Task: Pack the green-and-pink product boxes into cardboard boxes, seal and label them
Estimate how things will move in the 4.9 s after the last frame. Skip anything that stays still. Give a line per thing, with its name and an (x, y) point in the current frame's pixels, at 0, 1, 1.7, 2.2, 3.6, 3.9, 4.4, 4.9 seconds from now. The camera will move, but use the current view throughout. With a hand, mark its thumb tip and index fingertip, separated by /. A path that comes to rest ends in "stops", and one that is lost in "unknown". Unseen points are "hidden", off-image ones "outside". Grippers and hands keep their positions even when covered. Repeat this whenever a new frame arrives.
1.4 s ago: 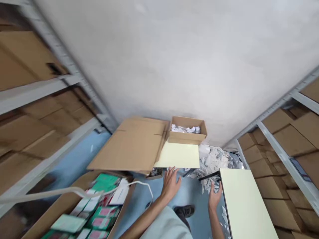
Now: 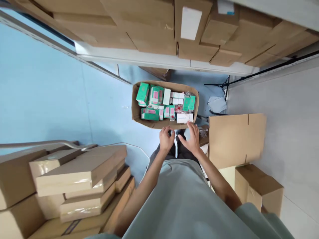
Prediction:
green-and-pink product box: (166, 97) (166, 97) (166, 97) (166, 97) (170, 139) (194, 179) outside outside
left hand: (172, 131)/(173, 131) (162, 119)/(163, 119) (166, 120)/(166, 120) (162, 106)/(163, 106) (155, 136)/(159, 136) (184, 170)/(187, 171) outside outside
right hand: (180, 134)/(186, 121) (166, 114)/(166, 107) (169, 121)/(168, 115) (166, 89)/(168, 85) (164, 161)/(172, 150) (183, 224)/(198, 221) outside outside

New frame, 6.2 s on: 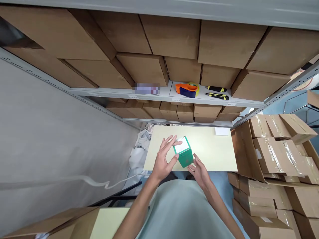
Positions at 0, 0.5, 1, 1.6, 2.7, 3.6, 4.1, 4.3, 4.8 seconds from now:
green-and-pink product box: (183, 151) (180, 145) (170, 129) (169, 137) (181, 143) (173, 141) (168, 141) (170, 140) (171, 141)
left hand: (178, 153)/(177, 137) (179, 151)/(167, 126) (153, 125)/(153, 124) (162, 143)/(170, 145) (166, 152)/(174, 149) (160, 155)/(163, 147) (164, 154)/(165, 145) (165, 153)/(163, 144) (161, 155)/(169, 149)
right hand: (196, 158)/(192, 153) (193, 149)/(192, 142) (185, 140)/(190, 131) (164, 133)/(163, 127) (185, 126)/(182, 133) (176, 134)/(176, 131) (172, 135)/(172, 130) (168, 139)/(175, 128) (173, 140)/(174, 138)

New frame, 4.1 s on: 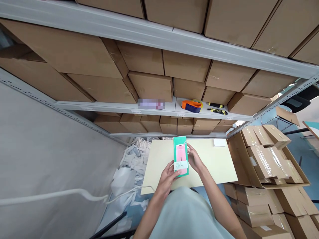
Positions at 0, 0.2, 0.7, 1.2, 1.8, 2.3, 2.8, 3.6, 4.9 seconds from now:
green-and-pink product box: (181, 156) (182, 155) (184, 155) (180, 154) (180, 155) (177, 154) (162, 177) (161, 157) (156, 151)
left hand: (181, 170)/(176, 161) (182, 168)/(175, 159) (177, 171)/(182, 164) (180, 168)/(175, 159) (181, 172)/(171, 161) (160, 161)/(169, 160) (155, 166)/(164, 165) (149, 166)/(154, 165) outside
right hand: (187, 149)/(183, 144) (183, 154)/(185, 142) (188, 154)/(186, 152) (183, 154)/(186, 140) (181, 150)/(190, 137) (174, 160)/(181, 148) (157, 198)/(159, 188) (158, 147)/(160, 145) outside

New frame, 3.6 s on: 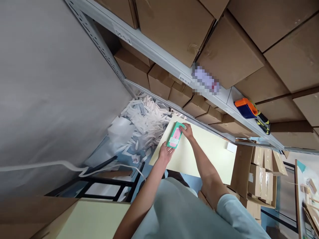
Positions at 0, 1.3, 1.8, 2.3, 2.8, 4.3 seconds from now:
green-and-pink product box: (176, 135) (173, 126) stops
foldable brown cardboard shipping box: hidden outside outside outside outside (161, 215)
left hand: (166, 142)/(168, 142) outside outside outside outside outside
right hand: (180, 126)/(181, 124) outside outside outside outside (265, 238)/(254, 205)

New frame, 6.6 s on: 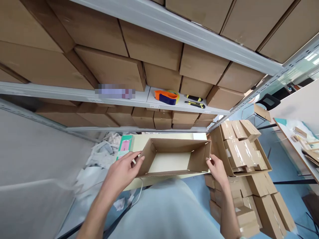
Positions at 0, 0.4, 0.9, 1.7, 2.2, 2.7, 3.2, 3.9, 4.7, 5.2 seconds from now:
foldable brown cardboard shipping box: (173, 157) (172, 155) (172, 157) (175, 156) (176, 155) (175, 155) (173, 155) (170, 155) (169, 156) (166, 159)
left hand: (143, 158)/(143, 156) (141, 156)/(142, 148) (139, 161)/(141, 151) (157, 153)/(155, 151) (159, 142)/(160, 148) (154, 146)/(151, 146) (150, 152)/(147, 153) (150, 157)/(150, 156) (149, 159)/(150, 155) (152, 150)/(153, 146)
right hand: (206, 158)/(205, 162) (199, 159)/(196, 155) (196, 159)/(197, 144) (191, 152)/(194, 149) (194, 145)/(193, 146) (199, 149)/(199, 152) (198, 158)/(198, 157) (199, 154)/(197, 156) (199, 154)/(197, 156) (199, 150)/(198, 149)

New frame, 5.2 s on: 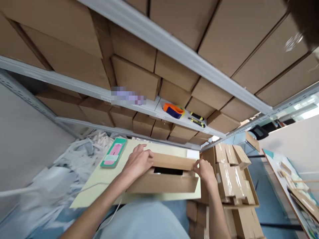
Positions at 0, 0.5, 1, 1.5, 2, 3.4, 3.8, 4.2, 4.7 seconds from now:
orange-and-blue tape dispenser: (173, 111) (173, 111) (170, 110) (173, 137) (173, 160) (171, 193) (180, 203) (199, 177) (184, 169)
left hand: (149, 160)/(151, 157) (170, 119)/(171, 122) (163, 127)/(164, 129) (159, 157)/(160, 158) (154, 184)/(159, 181) (145, 194)/(146, 199) (132, 185)/(132, 194) (127, 170)/(129, 179) (125, 160)/(126, 170)
right hand: (195, 169)/(194, 168) (179, 121)/(181, 117) (169, 116)/(170, 113) (165, 151)/(164, 147) (160, 180)/(161, 174) (170, 204)/(167, 200) (179, 220)/(185, 213) (196, 186)/(199, 183) (180, 174)/(186, 174)

